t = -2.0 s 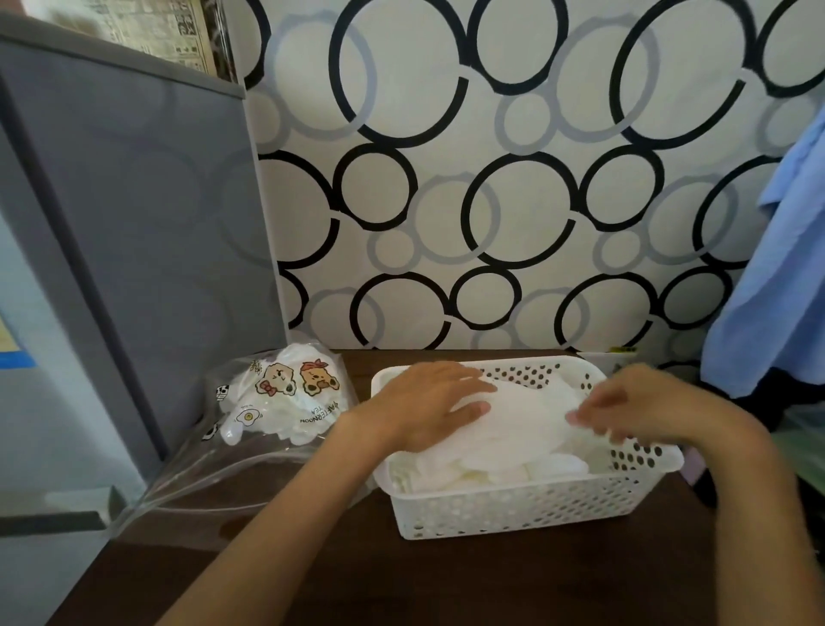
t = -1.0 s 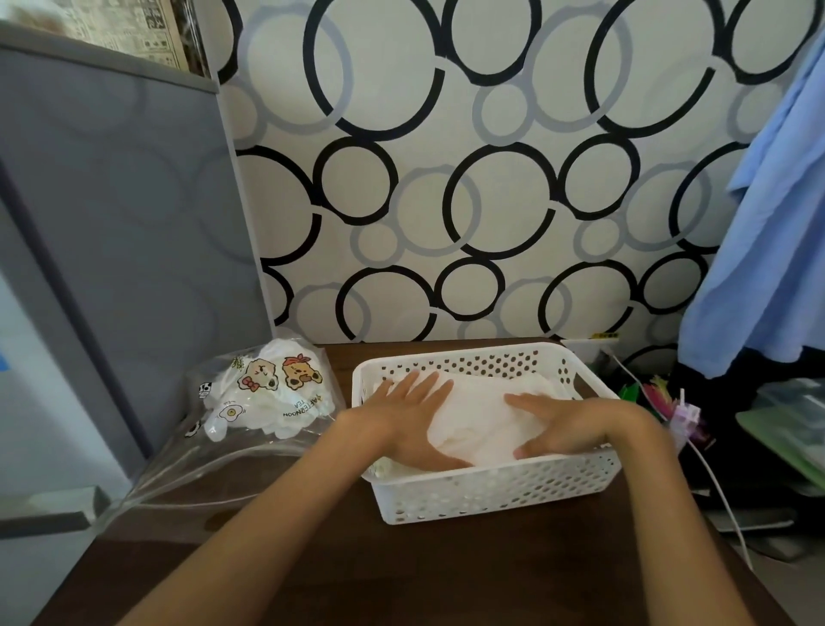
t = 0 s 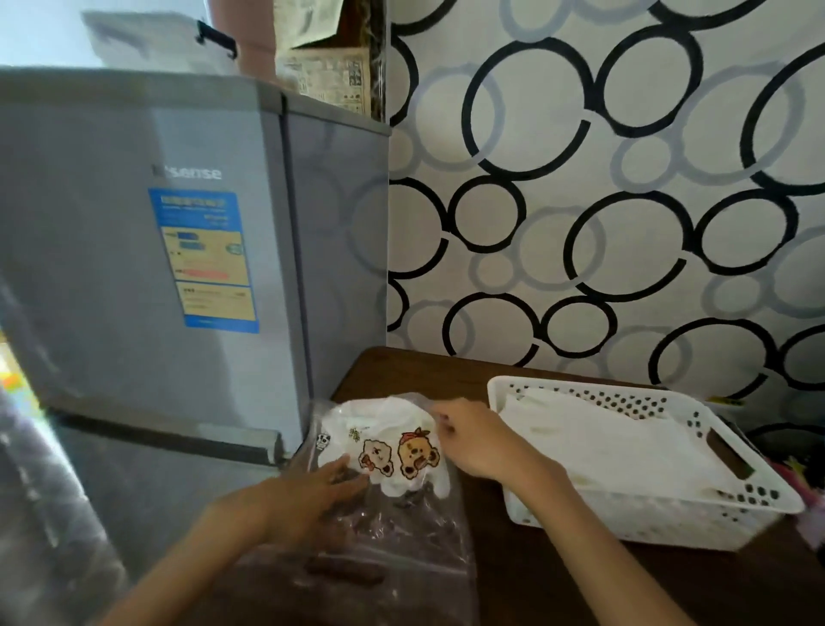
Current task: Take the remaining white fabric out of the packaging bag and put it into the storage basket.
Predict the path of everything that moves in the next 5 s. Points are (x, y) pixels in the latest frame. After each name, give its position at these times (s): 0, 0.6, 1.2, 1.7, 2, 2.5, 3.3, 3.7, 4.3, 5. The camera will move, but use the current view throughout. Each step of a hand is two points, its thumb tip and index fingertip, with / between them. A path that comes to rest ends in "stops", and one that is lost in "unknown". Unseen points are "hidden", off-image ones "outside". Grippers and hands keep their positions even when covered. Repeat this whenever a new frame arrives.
clear plastic bag with bear print: (380, 503) (356, 533) (311, 507) (386, 527) (397, 497) (344, 484) (374, 470) (372, 461) (371, 448) (375, 449)
white fabric glove: hidden hidden hidden hidden hidden hidden (394, 475) (383, 512) (422, 523) (432, 508)
bunch of white fabric gloves: (384, 445) (373, 481) (340, 444) (376, 453) (379, 443) (353, 440) (348, 455) (363, 431) (356, 421) (362, 408)
left hand: (367, 529)/(373, 482) (379, 437)/(377, 434) (335, 375)/(334, 379) (330, 378)/(334, 379) (352, 406)/(335, 345) (327, 371)/(300, 387) (337, 382)/(308, 431) (351, 365)/(325, 391) (387, 523)/(383, 436) (420, 456)/(434, 458)
right hand: (432, 424)/(413, 405) (437, 456)/(439, 443) (412, 433)/(410, 427) (444, 392)/(443, 395) (450, 366)/(451, 375) (464, 385)/(468, 368) (396, 470)/(410, 460) (398, 521)/(403, 518) (429, 560)/(436, 477) (448, 513)/(457, 467)

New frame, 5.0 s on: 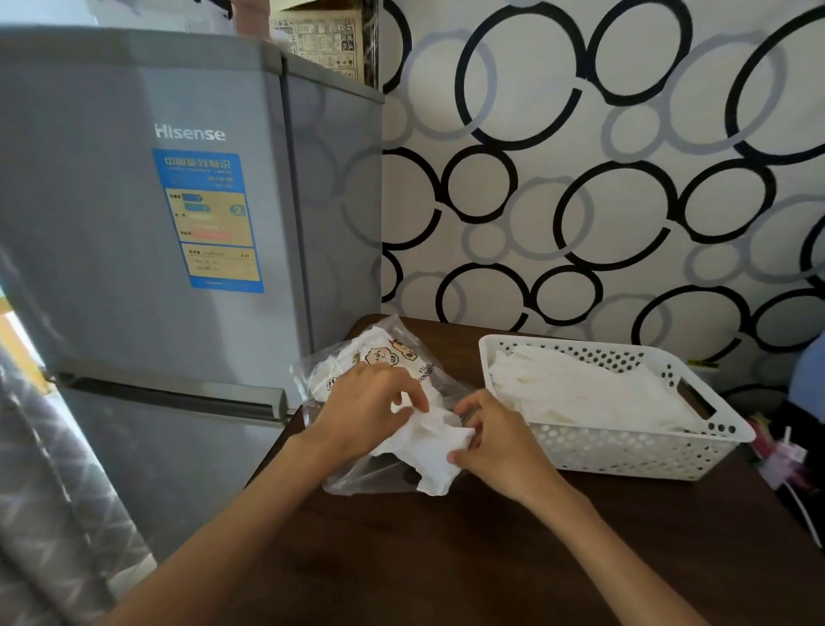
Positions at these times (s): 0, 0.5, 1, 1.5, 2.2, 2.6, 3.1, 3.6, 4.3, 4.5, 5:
white fabric glove: (428, 447) (442, 447) (492, 397) (550, 374) (581, 334) (619, 322) (600, 287) (594, 375) (596, 389) (593, 377) (601, 387)
bunch of white fabric gloves: (361, 365) (361, 370) (380, 379) (367, 372) stops
left hand: (417, 401)/(429, 403) (394, 397)/(431, 406) (413, 391)/(427, 388) (538, 334)/(549, 345) (592, 311)/(576, 302) (556, 286)/(563, 289) (539, 232)/(545, 229) (563, 320)/(556, 298) (553, 426)/(555, 365) (561, 409)/(559, 356) (475, 359)/(487, 361)
right hand: (443, 450)/(451, 411) (461, 402)/(460, 400) (502, 355)/(488, 346) (596, 353)/(573, 314) (644, 282)/(627, 281) (667, 259)/(646, 258) (642, 264)/(626, 259) (664, 346)/(656, 344) (602, 422)/(616, 384) (596, 406)/(608, 365) (541, 372)/(544, 333)

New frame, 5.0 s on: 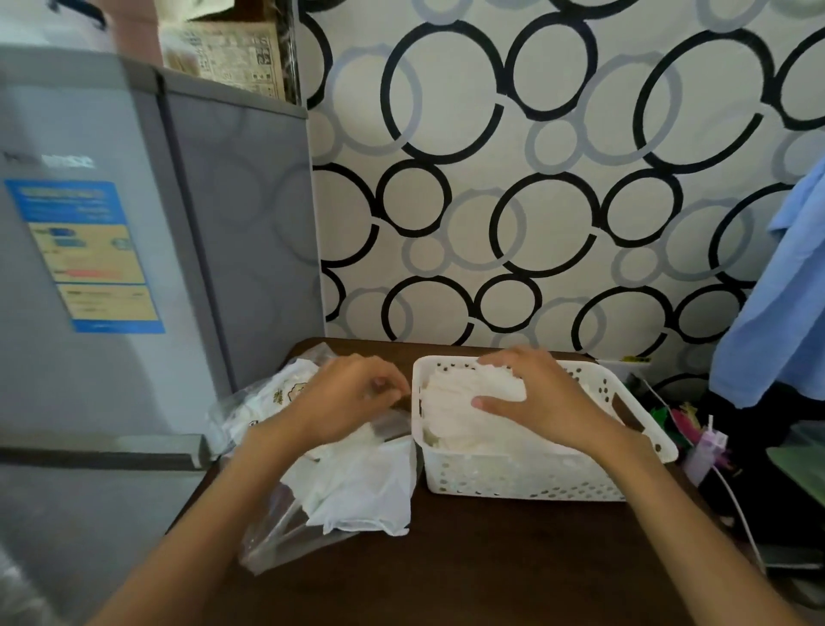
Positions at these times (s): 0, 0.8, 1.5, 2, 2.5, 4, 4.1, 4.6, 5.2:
white fabric glove: (365, 488) (373, 446) (377, 426) (443, 403) (473, 387) (508, 411) (508, 410) (514, 410) (495, 411)
left hand: (403, 388)/(416, 388) (352, 456)/(352, 422) (392, 345)/(388, 378) (444, 339)/(434, 370) (453, 332)/(468, 341) (505, 359)/(492, 351) (504, 357)/(491, 338) (497, 431)/(500, 358) (450, 394)/(451, 385)
right hand: (469, 397)/(472, 355) (384, 384)/(366, 398) (411, 350)/(404, 344) (467, 343)/(453, 343) (514, 333)/(498, 333) (574, 386)/(580, 378) (575, 392)/(582, 380) (548, 438)/(535, 377) (519, 414)/(512, 366)

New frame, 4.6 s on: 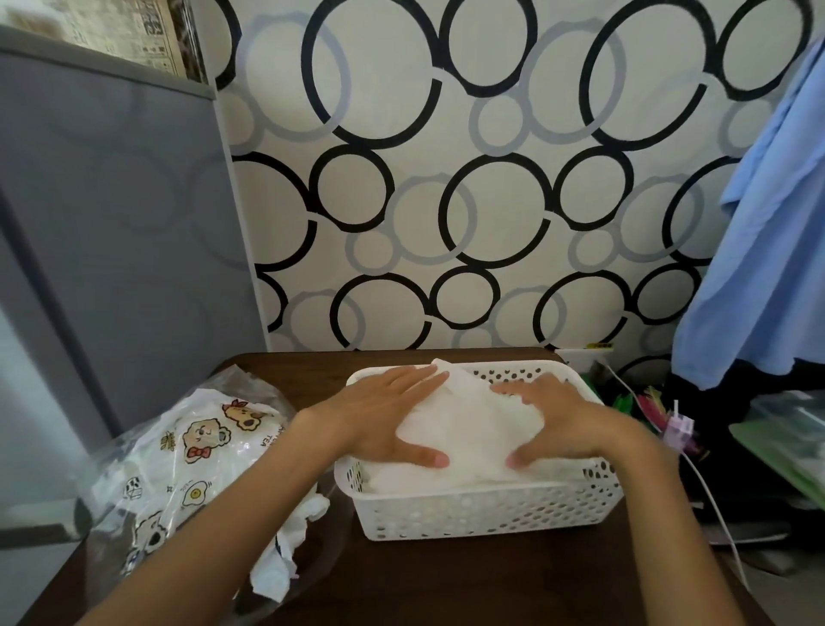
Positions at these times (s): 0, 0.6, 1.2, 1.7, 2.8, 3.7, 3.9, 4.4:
clear plastic bag with bear print: (196, 488) (196, 488) (193, 507) (189, 503) (195, 497) stops
white fabric glove: (467, 426) (444, 429) (471, 443) stops
white fabric glove: (286, 545) (286, 545) (266, 533) (288, 497) (276, 438) (330, 360) (339, 346) (408, 363)
left hand: (444, 458)/(447, 367) (385, 418)/(388, 406) (236, 511)/(249, 482) (222, 478)/(232, 466) (260, 415)/(259, 395) (238, 337)/(265, 356) (242, 298)/(271, 321) (358, 301)/(365, 319)
right hand: (505, 460)/(488, 385) (469, 435)/(460, 376) (261, 503)/(244, 483) (248, 464)/(250, 455) (280, 349)/(275, 346) (384, 266)/(372, 288) (396, 237)/(384, 248) (488, 316)/(475, 330)

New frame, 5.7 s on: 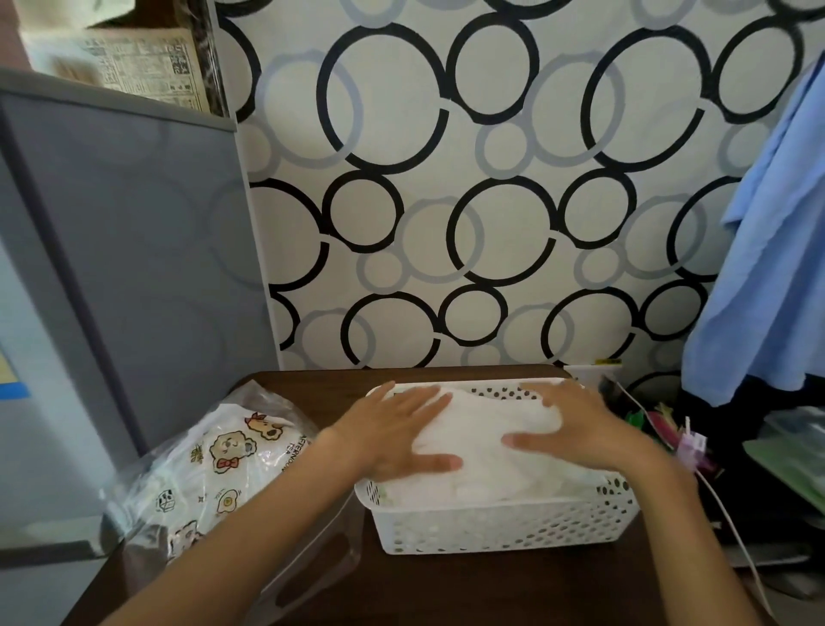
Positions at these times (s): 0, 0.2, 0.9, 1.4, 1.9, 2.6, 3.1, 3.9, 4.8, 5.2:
clear plastic bag with bear print: (229, 497) (229, 497) (221, 515) (209, 503) (209, 495) (216, 530) stops
white fabric glove: (483, 439) (482, 444) (475, 473) (475, 473) (475, 473) (475, 473) (475, 473) (475, 473) (475, 473) hidden
white fabric glove: hidden hidden hidden (235, 496) (228, 483) (236, 527) (221, 517) (304, 449) (428, 374) (480, 437)
bunch of white fabric gloves: (219, 471) (219, 471) (218, 468) (197, 471) (186, 468) (211, 491) stops
left hand: (456, 458)/(452, 388) (457, 467)/(442, 404) (230, 501)/(229, 497) (174, 437)/(217, 441) (185, 473)/(198, 450) (229, 541)/(240, 453) (266, 492)/(281, 488) (289, 433)/(311, 443) (378, 289)/(380, 312) (453, 385)/(442, 376)
right hand: (503, 434)/(520, 384) (504, 460)/(540, 404) (255, 570)/(258, 529) (265, 522)/(266, 501) (220, 500)/(229, 503) (294, 449)/(287, 457) (222, 515)/(217, 428) (379, 332)/(356, 326) (511, 320)/(499, 316) (551, 399)/(542, 403)

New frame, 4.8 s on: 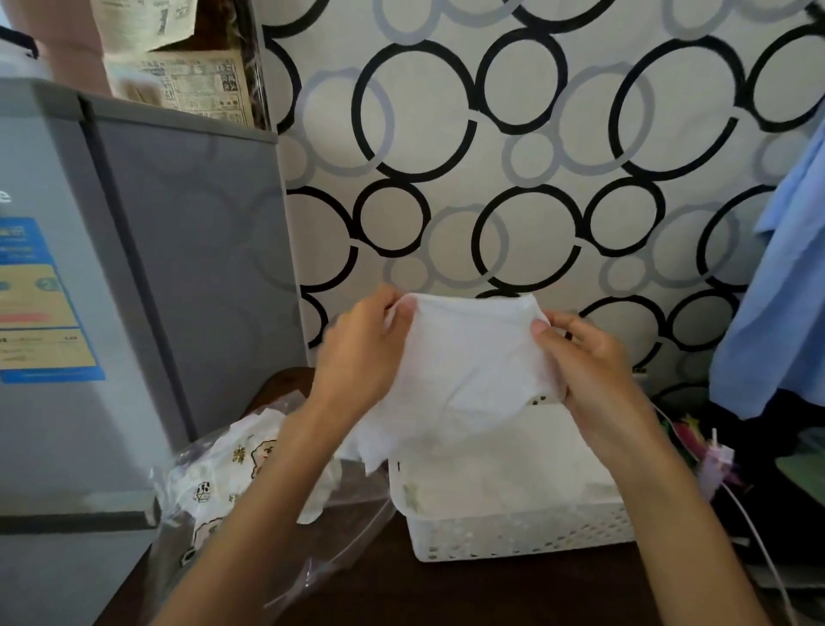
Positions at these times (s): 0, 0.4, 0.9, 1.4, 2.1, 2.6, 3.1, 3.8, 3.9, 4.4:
clear plastic bag with bear print: (258, 497) (258, 497) (258, 497) (258, 497) (258, 497) (245, 522) (211, 500) (241, 525) (245, 519) (262, 498)
white fabric glove: (458, 368) (501, 433) (511, 448) (505, 461) stops
bunch of white fabric gloves: (251, 471) (251, 471) (251, 471) (251, 471) (251, 471) (245, 472) (227, 432) (256, 502) (262, 502) (266, 492)
left hand: (410, 292)/(412, 312) (476, 384)/(465, 376) (469, 439)/(455, 429) (449, 382)/(452, 367) (328, 371)/(324, 384) (236, 387)/(233, 417) (187, 372)/(218, 381) (243, 552)/(255, 440) (252, 503)/(264, 434) (249, 423)/(271, 425)
right hand: (533, 324)/(523, 319) (572, 402)/(562, 405) (580, 430)/(565, 404) (590, 403)/(585, 362) (492, 403)/(487, 372) (318, 445)/(341, 440) (281, 424)/(287, 431) (339, 437)/(345, 438) (324, 425)/(334, 402) (309, 513)/(310, 488)

